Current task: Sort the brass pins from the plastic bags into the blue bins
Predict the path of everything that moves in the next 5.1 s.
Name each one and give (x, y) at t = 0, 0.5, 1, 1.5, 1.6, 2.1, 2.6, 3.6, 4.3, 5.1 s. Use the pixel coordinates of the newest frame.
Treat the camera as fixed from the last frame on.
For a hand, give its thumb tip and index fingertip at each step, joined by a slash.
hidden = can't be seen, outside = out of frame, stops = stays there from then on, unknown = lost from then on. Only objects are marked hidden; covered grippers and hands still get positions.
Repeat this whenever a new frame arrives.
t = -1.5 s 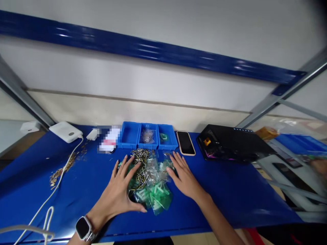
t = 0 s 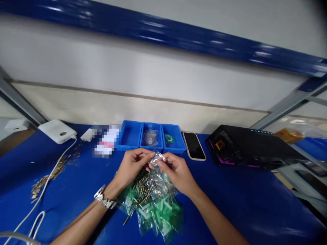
small clear bag of pins: (157, 161) (149, 138) (149, 138) (149, 138) (149, 138) (149, 138) (149, 138) hidden hidden hidden
small clear bag of pins: hidden hidden (155, 163) (153, 164) (154, 164) (153, 161) (156, 159) (149, 137) stops
small clear bag of pins: hidden hidden hidden hidden hidden hidden hidden hidden (155, 165) (154, 156)
left hand: (154, 154)/(156, 157) (143, 152)/(141, 162) (148, 156)/(148, 161) (151, 160)/(153, 160) (150, 159)/(153, 158) (147, 157)/(151, 155) (154, 172)/(157, 152) (148, 154)/(144, 165) (151, 166)/(154, 166) (150, 161)/(153, 163)
right hand: (159, 162)/(158, 162) (161, 145)/(158, 137) (160, 166)/(158, 168) (160, 162)/(157, 163) (161, 160)/(159, 163) (160, 162)/(156, 164) (164, 155)/(164, 158) (187, 143)/(187, 139) (164, 177)/(158, 167) (163, 156)/(160, 152)

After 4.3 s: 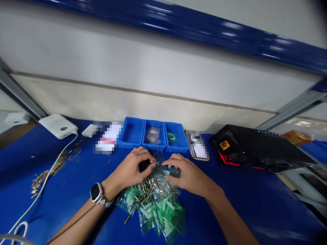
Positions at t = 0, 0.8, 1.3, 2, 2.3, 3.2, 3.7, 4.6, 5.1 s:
small clear bag of pins: (159, 163) (159, 155) (154, 134) (154, 134) (154, 134) (154, 134) hidden hidden hidden
small clear bag of pins: hidden hidden hidden (170, 163) (164, 169) (160, 163) (153, 134) stops
left hand: (155, 165)/(158, 165) (154, 159)/(157, 162) (144, 150)/(146, 163) (154, 160)/(155, 160) (161, 173)/(170, 164) (157, 161)/(154, 169) (148, 149)/(148, 162) (155, 158)/(150, 170) (155, 162)/(158, 162)
right hand: (167, 176)/(162, 166) (168, 155)/(164, 150) (172, 152)/(165, 150) (173, 164)/(176, 170) (164, 170)/(169, 180) (167, 156)/(165, 161) (171, 158)/(167, 160) (174, 180)/(171, 169) (171, 168)/(173, 169)

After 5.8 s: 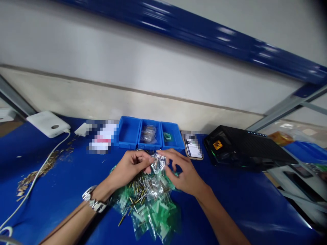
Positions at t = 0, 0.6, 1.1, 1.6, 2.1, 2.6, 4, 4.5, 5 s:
small clear bag of pins: (159, 163) (149, 133) stops
brass pin: hidden hidden (151, 160) (155, 157) (161, 157) (156, 159) (130, 126) stops
left hand: (156, 159)/(154, 168) (138, 141)/(139, 154) (149, 165)/(151, 160) (152, 161)/(155, 161) (150, 162)/(158, 151) (152, 163)/(156, 162) (144, 164)/(147, 164) (151, 163)/(154, 161) (152, 167)/(158, 151)
right hand: (165, 166)/(157, 152) (163, 158)/(156, 153) (154, 162)/(151, 162) (160, 155)/(158, 155) (158, 159)/(158, 160) (163, 157)/(158, 165) (157, 161)/(156, 165) (157, 165)/(153, 158) (156, 163)/(154, 163)

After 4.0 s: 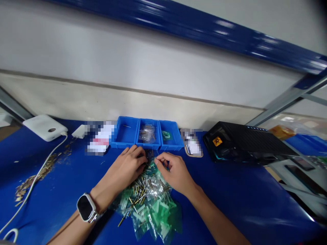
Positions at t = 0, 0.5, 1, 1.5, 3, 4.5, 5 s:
brass pin: hidden hidden hidden hidden (162, 161) (155, 165) hidden
left hand: (144, 164)/(147, 164) (150, 162)/(154, 161) (151, 167)/(157, 150) (150, 164)/(155, 159) (147, 158)/(153, 152) (150, 164)/(156, 159) (136, 140)/(130, 147)
right hand: (157, 161)/(156, 165) (156, 165)/(152, 157) (155, 163)/(153, 162) (156, 162)/(156, 168) (168, 165)/(169, 168) (157, 169)/(159, 179) (161, 163)/(164, 173)

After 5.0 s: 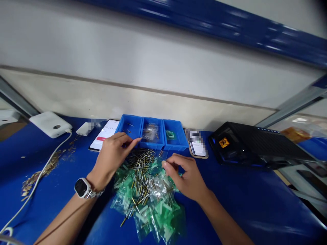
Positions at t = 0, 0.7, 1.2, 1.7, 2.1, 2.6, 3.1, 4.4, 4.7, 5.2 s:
brass pin: hidden (152, 161) (156, 159) (158, 157) (160, 160) (155, 160) (153, 155) hidden hidden hidden
small bag of green plastic parts: hidden hidden hidden hidden hidden hidden (153, 165) (153, 165) (154, 165) (160, 150)
left hand: (139, 140)/(133, 146) (147, 164)/(155, 157) (148, 161)/(152, 154) (155, 165)/(158, 162) (157, 164)/(161, 156) (153, 160)/(158, 156) (149, 158)/(154, 152) (154, 170)/(159, 157) (152, 170)/(159, 158) (151, 154)/(157, 151)
right hand: (164, 163)/(167, 174) (153, 163)/(154, 162) (158, 160)/(156, 160) (163, 153)/(160, 155) (160, 155)/(158, 158) (156, 164)/(157, 170) (158, 163)/(157, 172) (164, 161)/(161, 162) (162, 165)/(156, 164) (165, 155)/(161, 148)

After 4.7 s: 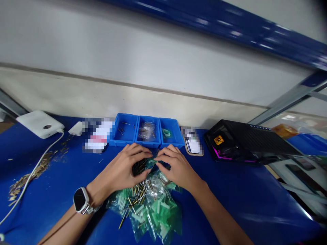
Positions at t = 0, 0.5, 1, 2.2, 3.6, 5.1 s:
small bag of green plastic parts: (151, 163) (157, 149) (170, 163) (167, 126) stops
small clear bag of pins: hidden hidden hidden (155, 154) (147, 130) hidden
small clear bag of pins: hidden hidden hidden hidden (159, 169) (147, 130)
left hand: (149, 168)/(156, 157) (148, 152)/(154, 150) (139, 152)/(148, 155) (149, 156)/(154, 157) (141, 152)/(147, 156) (139, 152)/(147, 157)
right hand: (159, 163)/(154, 162) (162, 154)/(158, 146) (174, 156)/(178, 167) (158, 159)/(154, 150) (164, 168)/(166, 168) (162, 162)/(158, 156)

